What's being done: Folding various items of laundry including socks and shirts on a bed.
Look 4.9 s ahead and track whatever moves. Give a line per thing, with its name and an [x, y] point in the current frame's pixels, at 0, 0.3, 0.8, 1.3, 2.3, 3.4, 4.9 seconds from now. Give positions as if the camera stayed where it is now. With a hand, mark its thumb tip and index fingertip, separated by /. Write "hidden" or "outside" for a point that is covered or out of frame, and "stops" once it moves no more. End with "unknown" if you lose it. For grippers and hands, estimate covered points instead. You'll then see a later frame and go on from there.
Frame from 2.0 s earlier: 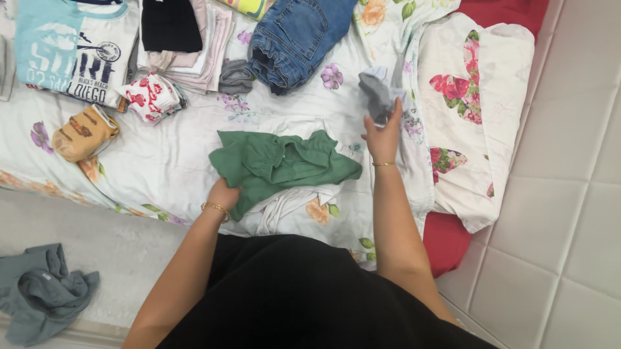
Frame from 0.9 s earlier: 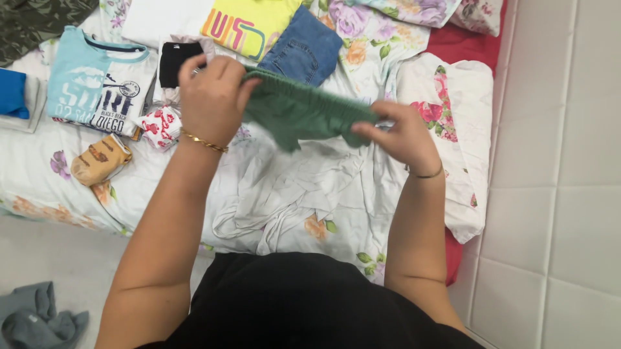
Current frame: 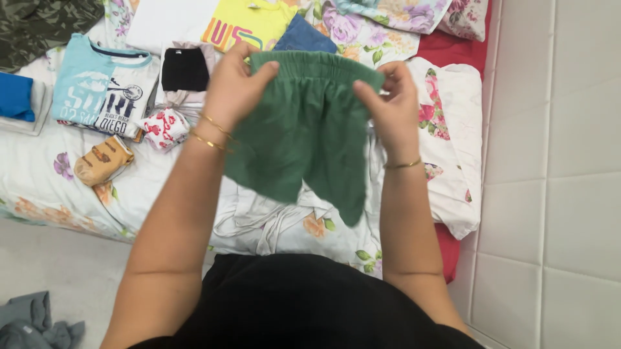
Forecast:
green shorts with cartoon print: [306, 131] [310, 86] [296, 146] [278, 146] [275, 170] [272, 175] [220, 143]
left hand: [275, 65]/[261, 56] [321, 115]/[308, 47] [304, 123]/[304, 89] [217, 124]/[209, 125] [247, 162]/[227, 139] [282, 215]/[276, 203] [192, 185]/[196, 186]
right hand: [358, 85]/[376, 75] [316, 117]/[311, 84] [312, 125]/[321, 88] [348, 128]/[347, 116] [332, 179]/[333, 176] [279, 173]/[279, 169] [243, 205]/[239, 191]

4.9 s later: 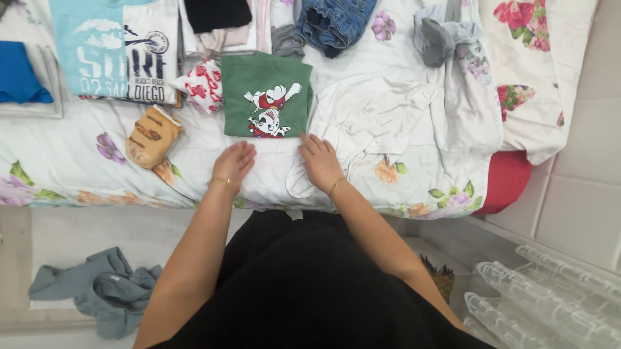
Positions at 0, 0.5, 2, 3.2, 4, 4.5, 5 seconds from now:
white undershirt: [364, 121] [361, 129] [425, 114] [417, 116] [411, 114] [427, 132] [429, 153]
left hand: [239, 143]/[243, 142] [320, 170]/[311, 155] [377, 121]/[370, 108] [392, 116]/[387, 108] [298, 106]/[289, 109] [370, 138]/[372, 142] [331, 152]/[343, 168]
right hand: [307, 164]/[300, 149] [379, 163]/[386, 143] [427, 134]/[447, 97] [393, 144]/[410, 119] [533, 91]/[531, 84] [522, 128]/[522, 119] [532, 143]/[524, 131]

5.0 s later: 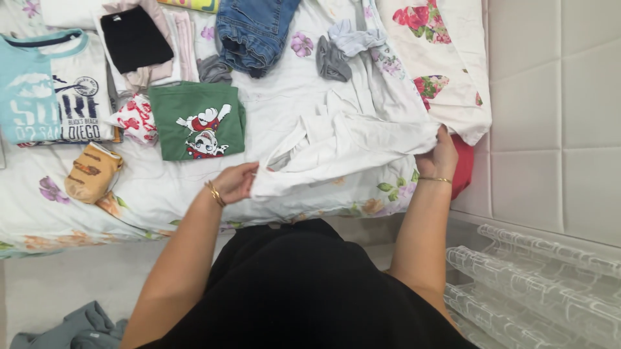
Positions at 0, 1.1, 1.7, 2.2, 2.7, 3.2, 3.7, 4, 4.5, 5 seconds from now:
white undershirt: [344, 147] outside outside [293, 17] [342, 67] [312, 106] [296, 98] [296, 139] [291, 150] [304, 139]
left hand: [259, 162]/[275, 176] outside outside outside [46, 20]/[24, 14] [144, 8]/[143, 1] [181, 33]/[184, 33] [191, 167]/[194, 166] [227, 143]/[218, 149] [213, 127]/[205, 123]
right hand: [443, 123]/[435, 114] [550, 38]/[562, 30] outside [594, 2]/outside outside [503, 82]/[518, 72] [435, 84]/[442, 75] [403, 170]/[402, 161] [361, 149]/[366, 159] [392, 142]/[391, 140]

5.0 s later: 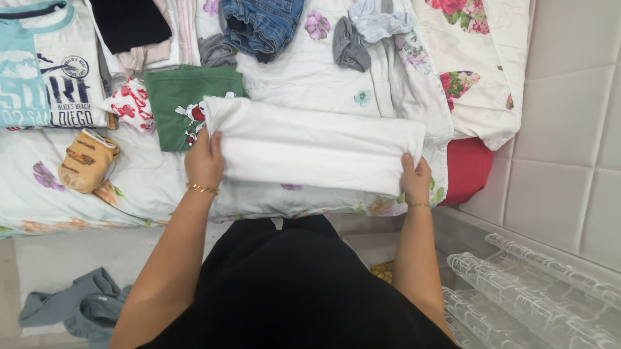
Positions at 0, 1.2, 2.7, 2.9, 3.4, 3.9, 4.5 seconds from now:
white undershirt: [312, 147] [315, 141] [285, 125] [285, 128] [296, 138] [296, 138] [295, 144]
left hand: [218, 133]/[210, 128] [285, 136]/[264, 108] [254, 133]/[240, 131] [240, 127]/[237, 128] [298, 144]/[301, 115] [287, 142]/[275, 113] [267, 164]/[254, 135]
right hand: [405, 154]/[404, 150] [393, 153]/[391, 153] [270, 178]/[270, 161] [268, 178]/[266, 166] [280, 141]/[287, 113] [310, 141]/[334, 119] [319, 163]/[347, 143]

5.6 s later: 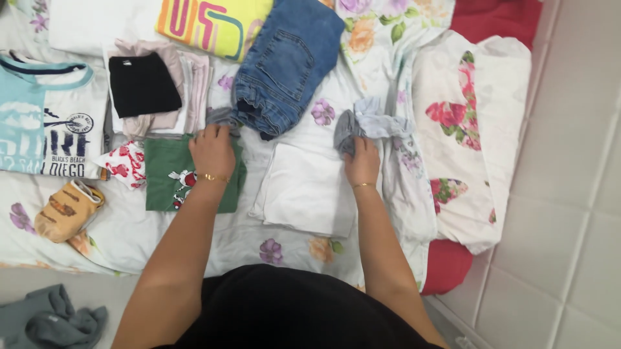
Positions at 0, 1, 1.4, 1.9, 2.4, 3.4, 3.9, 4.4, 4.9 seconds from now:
gray sock: [346, 132] [274, 160] [243, 203] [212, 240] [158, 253] [194, 260] [276, 225] [295, 180] [311, 177]
gray sock: [222, 119] [241, 169] [213, 209] [199, 246] [143, 263] [183, 265] [272, 227] [295, 180] [312, 177]
pale blue pair of socks: [380, 121] [380, 121] [380, 121] [380, 121] [380, 121] [380, 121] [380, 121] [380, 121] [356, 126]
left hand: [223, 139]/[227, 129] [248, 199]/[244, 162] [222, 213]/[226, 190] [187, 225]/[197, 226] [128, 223]/[144, 226] [192, 237]/[205, 233] [258, 206]/[268, 203] [292, 163]/[289, 158] [310, 150]/[310, 148]
right hand: [347, 152]/[352, 136] [270, 175]/[273, 170] [240, 205]/[231, 211] [249, 210]/[251, 209] [196, 230]/[180, 228] [232, 239]/[219, 238] [299, 211]/[286, 200] [355, 136]/[359, 133] [350, 133]/[353, 122]

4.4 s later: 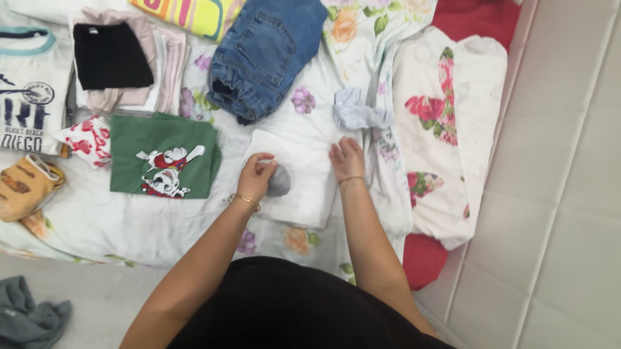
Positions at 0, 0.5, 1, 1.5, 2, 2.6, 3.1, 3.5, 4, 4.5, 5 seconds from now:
gray sock: [278, 180] [294, 178] [264, 197] [220, 223] stops
gray sock: [278, 180] [294, 178] [264, 197] [220, 223] stops
pale blue pair of socks: [360, 111] [343, 129] [235, 186] [103, 215] [59, 228] [14, 253] outside [7, 256] [44, 254] [67, 256] [75, 251]
left hand: [275, 164]/[273, 158] [294, 151]/[295, 149] [234, 196]/[237, 169] [34, 205]/[42, 196] [7, 223]/outside outside outside outside [54, 258]/[55, 233] [54, 273]/[69, 248] [93, 236]/[107, 227]
right hand: [342, 140]/[347, 137] [337, 137]/[341, 126] [250, 193]/[246, 170] [163, 207]/[158, 183] [80, 251]/[73, 208] [93, 250]/[97, 234] [96, 253]/[97, 219] [97, 268]/[84, 240] [88, 243]/[82, 226] [113, 236]/[119, 236] [104, 246]/[93, 242]

